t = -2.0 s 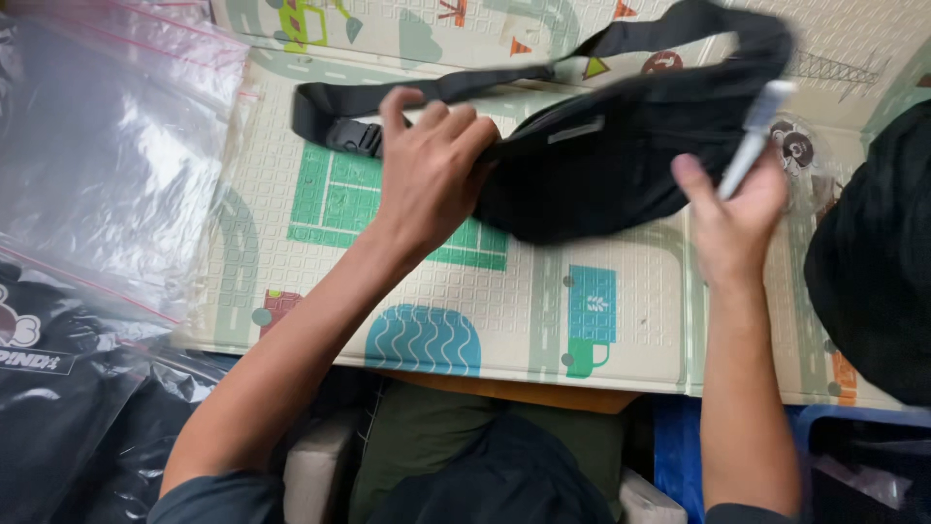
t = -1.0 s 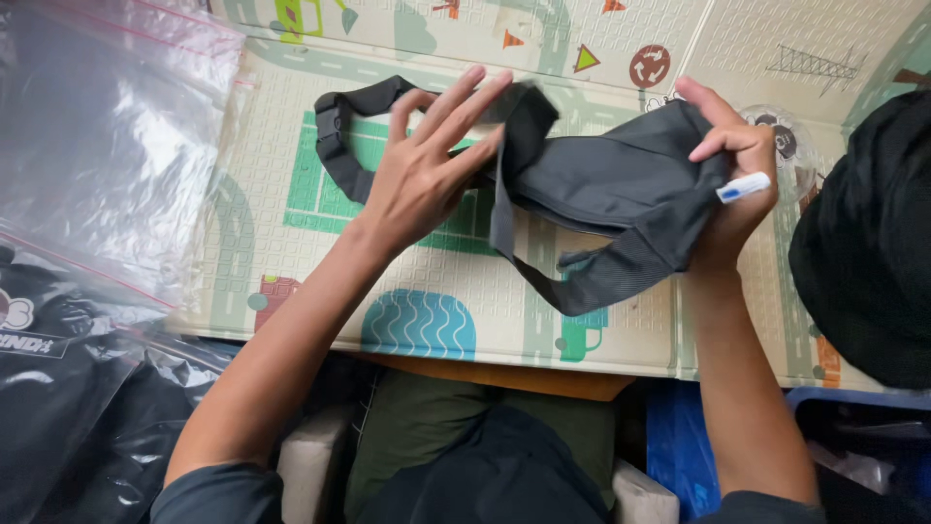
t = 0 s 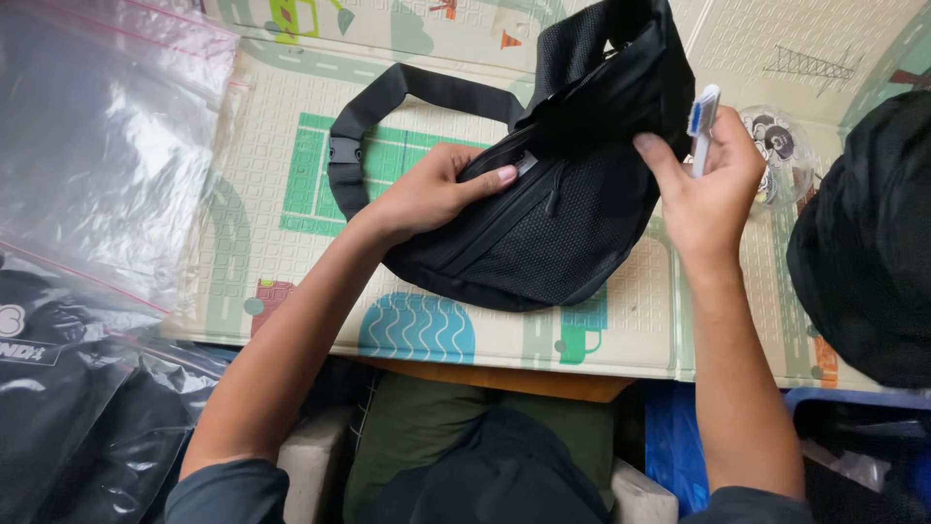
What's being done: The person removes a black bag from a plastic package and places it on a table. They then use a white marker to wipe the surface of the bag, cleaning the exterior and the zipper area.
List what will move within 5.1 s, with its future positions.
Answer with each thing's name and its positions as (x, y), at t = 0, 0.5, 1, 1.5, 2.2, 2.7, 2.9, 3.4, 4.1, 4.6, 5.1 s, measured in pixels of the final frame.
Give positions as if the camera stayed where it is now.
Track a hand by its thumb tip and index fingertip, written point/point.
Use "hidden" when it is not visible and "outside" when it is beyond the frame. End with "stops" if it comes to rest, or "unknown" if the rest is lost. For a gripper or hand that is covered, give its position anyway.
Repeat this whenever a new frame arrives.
black waist bag: (560, 204) (542, 219) (525, 207) (528, 197) (531, 207) (511, 194) (522, 192) (529, 192) (522, 196) (527, 197) (515, 206)
white toothbrush: (703, 138) (593, 163) (531, 176) (449, 237) (444, 241) (505, 161) (512, 166) (423, 258) (474, 189) (470, 204) (575, 129)
left hand: (513, 173)/(491, 202) (435, 218)/(437, 185) (423, 229)/(418, 222) (403, 248)/(395, 230) (386, 260)/(386, 254) (416, 188)/(422, 197) (420, 251)/(430, 233) (410, 275)/(416, 263) (405, 269)/(410, 261) (378, 222)/(384, 220) (397, 232)/(404, 231)
right hand: (641, 133)/(674, 129) (609, 168)/(597, 173) (541, 185)/(541, 179) (457, 242)/(456, 244) (449, 245)/(449, 243) (518, 166)/(511, 160) (519, 168)/(515, 162) (431, 264)/(434, 263) (483, 194)/(483, 194) (475, 211)/(477, 206) (585, 133)/(587, 133)

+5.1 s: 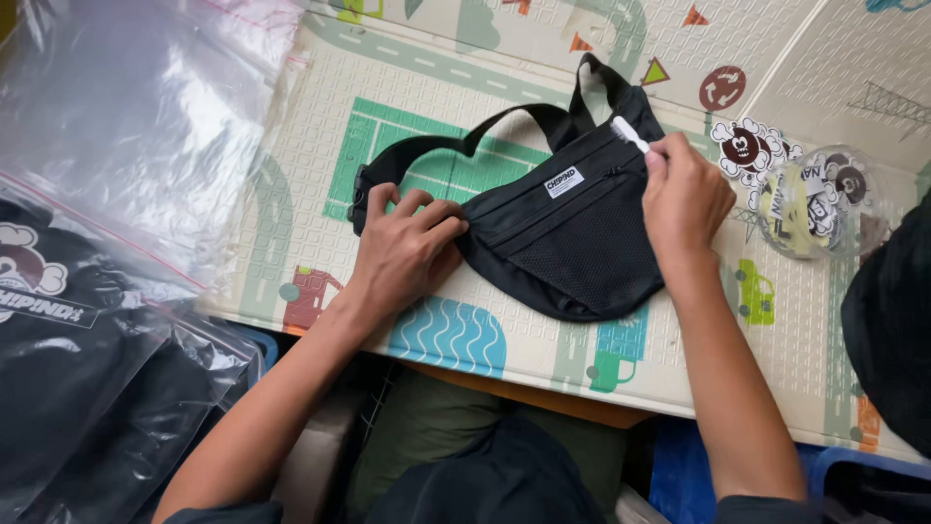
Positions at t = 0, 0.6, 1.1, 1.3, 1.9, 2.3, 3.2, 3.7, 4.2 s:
black waist bag: (575, 226) (554, 247) (554, 240) (556, 239) (556, 239) (558, 242) (558, 244) (496, 252) (505, 247)
white toothbrush: (644, 148) (603, 180) (534, 209) (481, 257) (627, 139) (661, 148) (661, 177) (587, 255) (705, 217)
left hand: (448, 236)/(455, 236) (472, 213)/(463, 210) (461, 202)/(458, 200) (462, 202)/(459, 199) (469, 215)/(487, 202) (471, 213)/(488, 202) (475, 206)/(481, 201) (513, 192)/(506, 177) (515, 222)/(519, 195)
right hand: (654, 155)/(656, 154) (616, 187)/(615, 183) (546, 215)/(546, 216) (490, 265)/(491, 264) (631, 153)/(632, 152) (669, 156)/(668, 153) (670, 187)/(671, 185) (593, 262)/(593, 255) (714, 223)/(713, 219)

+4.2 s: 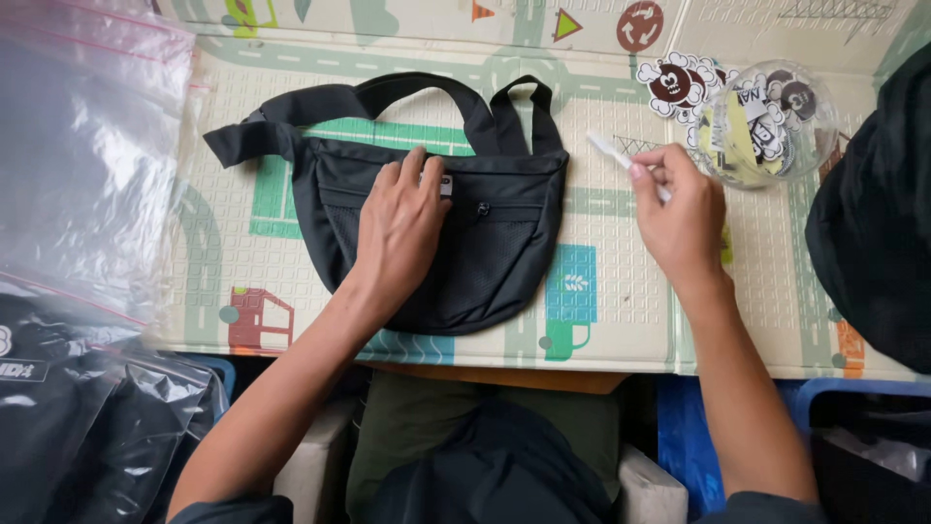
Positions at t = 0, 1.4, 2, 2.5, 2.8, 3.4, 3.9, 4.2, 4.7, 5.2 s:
white toothbrush: (628, 164) (558, 238) (555, 246) (581, 200) (573, 179) (577, 97) (572, 133) (586, 124) (552, 170) (564, 159)
left hand: (442, 205)/(434, 178) (496, 236)/(493, 239) (485, 220)/(487, 227) (482, 224)/(480, 230) (463, 216)/(466, 232) (456, 212)/(458, 231) (545, 184)/(517, 167) (521, 173)/(511, 162) (511, 159)/(526, 131) (496, 160)/(520, 125)
right hand: (638, 169)/(637, 164) (567, 235)/(575, 238) (564, 252)/(566, 254) (587, 203)/(588, 205) (581, 175)/(583, 172) (552, 123)/(547, 131) (550, 148)/(560, 153) (559, 139)/(576, 148) (549, 166)/(551, 184) (564, 157)/(563, 176)

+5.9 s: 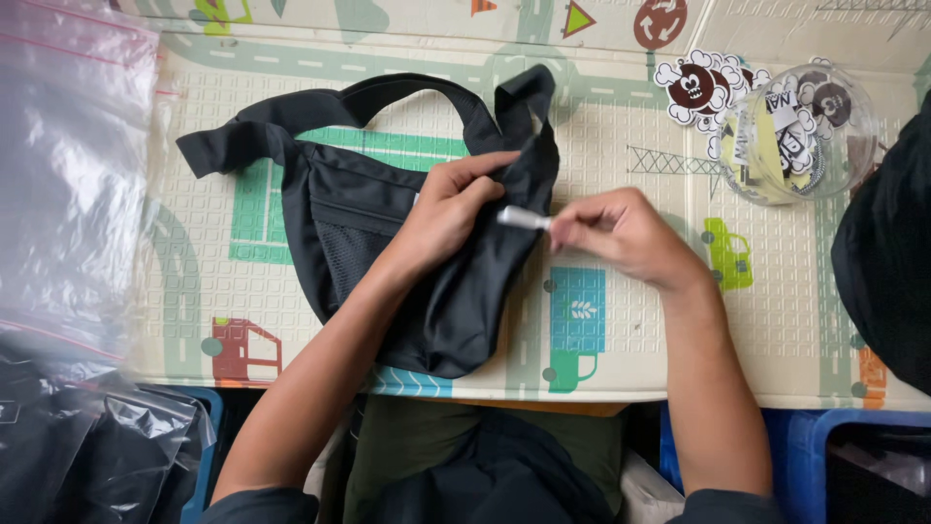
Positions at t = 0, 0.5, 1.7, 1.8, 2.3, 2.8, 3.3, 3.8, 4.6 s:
black waist bag: (415, 255) (422, 253) (423, 262) (424, 261) (423, 265) (421, 262) (454, 225) (471, 208) (477, 209)
white toothbrush: (547, 223) (579, 237) (516, 337) (546, 322) (617, 227) (555, 277) (553, 301) (574, 330) (616, 249)
left hand: (501, 187)/(528, 152) (522, 198)/(542, 166) (494, 260)/(483, 270) (496, 261)/(481, 272) (471, 246)/(461, 270) (478, 232)/(471, 251) (531, 202)/(520, 211) (531, 159)/(530, 169) (534, 278)/(525, 272)
right hand: (547, 221)/(543, 246) (579, 237)/(578, 253) (520, 340)/(525, 343) (547, 330)/(551, 329) (628, 230)/(633, 234) (559, 279)/(567, 280) (553, 309)/(559, 308) (579, 333)/(585, 326) (625, 252)/(629, 252)

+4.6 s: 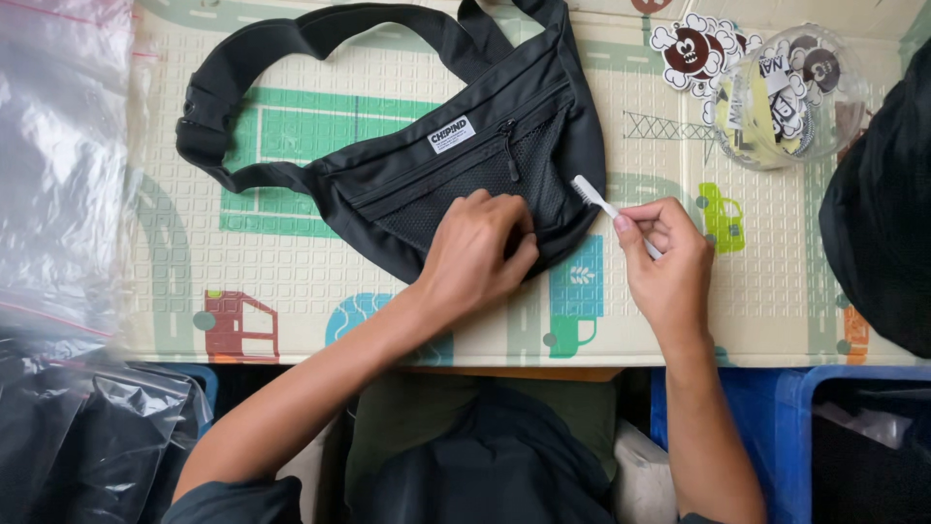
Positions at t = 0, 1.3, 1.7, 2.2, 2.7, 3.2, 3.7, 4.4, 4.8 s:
black waist bag: (473, 175) (477, 181) (477, 179) (477, 180) (489, 168) (486, 167) (486, 163) (492, 173) (496, 176)
white toothbrush: (612, 213) (610, 197) (516, 330) (599, 242) (578, 271) (601, 226) (487, 334) (496, 322) (488, 276)
left hand: (532, 244)/(523, 238) (510, 241)/(503, 243) (506, 217)/(505, 214) (520, 201)/(518, 202) (540, 217)/(529, 199) (487, 217)/(481, 213) (490, 193)/(480, 194) (481, 233)/(473, 231) (479, 235)/(480, 230)
right hand: (622, 214)/(625, 214) (616, 199)/(619, 204) (520, 329)/(523, 325) (611, 243)/(612, 247) (587, 269)/(588, 268) (615, 234)/(616, 232) (495, 332)/(493, 335) (499, 329)/(498, 326) (499, 279)/(501, 282)

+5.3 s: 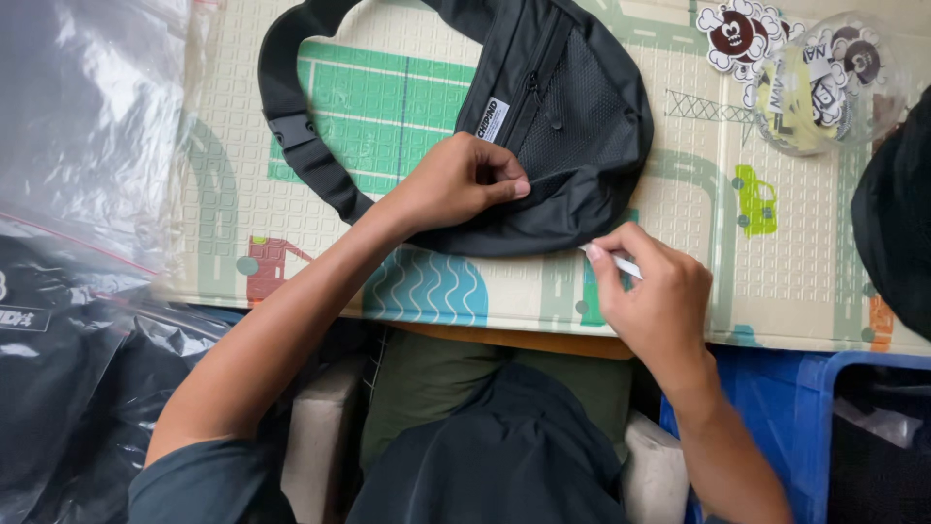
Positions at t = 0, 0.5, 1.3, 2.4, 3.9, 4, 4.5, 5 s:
black waist bag: (541, 135) (548, 135) (547, 141) (518, 193) (494, 183) (485, 189) (499, 180) (494, 176)
white toothbrush: (605, 256) (569, 243) (618, 228) (657, 159) (462, 155) (549, 123) (655, 65) (452, 188)
left hand: (524, 193)/(522, 193) (528, 201)/(526, 193) (519, 164)/(507, 180) (395, 189)/(368, 167) (350, 164)/(358, 149) (354, 169)/(364, 149) (366, 163)/(366, 142) (343, 156)/(354, 137)
right hand: (597, 248)/(598, 254) (582, 252)/(582, 250) (593, 253)/(626, 223) (660, 170)/(651, 160) (476, 169)/(467, 162) (559, 135)/(555, 126) (663, 74)/(663, 64) (462, 198)/(456, 193)

